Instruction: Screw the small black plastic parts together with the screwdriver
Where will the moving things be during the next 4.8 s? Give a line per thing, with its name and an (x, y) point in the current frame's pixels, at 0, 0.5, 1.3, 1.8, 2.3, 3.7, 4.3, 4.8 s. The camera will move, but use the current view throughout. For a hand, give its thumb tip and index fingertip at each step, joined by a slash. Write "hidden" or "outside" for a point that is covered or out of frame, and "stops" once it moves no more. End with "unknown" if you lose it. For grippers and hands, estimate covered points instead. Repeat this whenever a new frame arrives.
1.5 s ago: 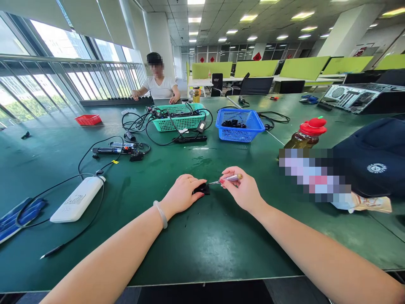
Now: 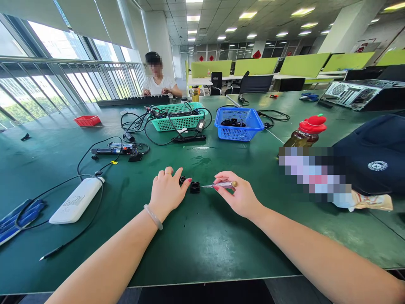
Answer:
small black plastic block: (195, 187) hidden hidden (120, 171) stops
flat black plastic frame: (182, 180) (158, 182) (124, 184) stops
small black plastic piece: hidden hidden hidden hidden (111, 164) (116, 165) (119, 166) (114, 161)
left hand: (188, 179)/(183, 170) (189, 185)/(192, 176) (124, 168)/(118, 159) (118, 173)/(116, 165) (114, 156)/(117, 160) (116, 165)/(121, 163) (119, 166)/(124, 164) (117, 157)/(116, 159)
right hand: (216, 186)/(214, 181) (219, 182)/(215, 182) (219, 185)/(213, 188) stops

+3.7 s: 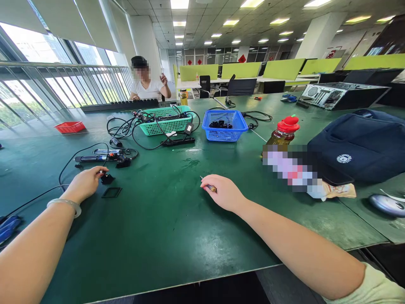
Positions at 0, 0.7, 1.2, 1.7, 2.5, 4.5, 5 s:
left hand: (101, 173)/(107, 171) (105, 173)/(111, 172) (102, 165)/(101, 167) (105, 170)/(101, 167) (114, 173)/(104, 171) unknown

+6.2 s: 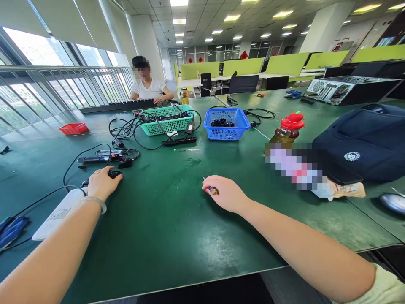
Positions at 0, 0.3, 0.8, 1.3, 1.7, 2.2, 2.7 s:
small screwdriver: (211, 187) (211, 187) (211, 188) (211, 188) (210, 192) (207, 200) (205, 196)
small black plastic block: (115, 173) (113, 174) (113, 173) (113, 174) (116, 176) (190, 200) (187, 198)
flat black plastic frame: hidden hidden hidden hidden (121, 178) (193, 203) (189, 200)
left hand: (122, 173)/(113, 167) (122, 172)/(107, 165) (120, 172)/(109, 164) (120, 176)/(114, 164) (120, 177)/(118, 172) (196, 210)/(190, 197) (180, 201)/(183, 189)
right hand: (209, 190)/(203, 192) (209, 190)/(203, 192) (210, 190)/(203, 192) (210, 190)/(203, 193) (215, 196)/(203, 197) (211, 195)/(203, 200) (229, 134)/(228, 128)

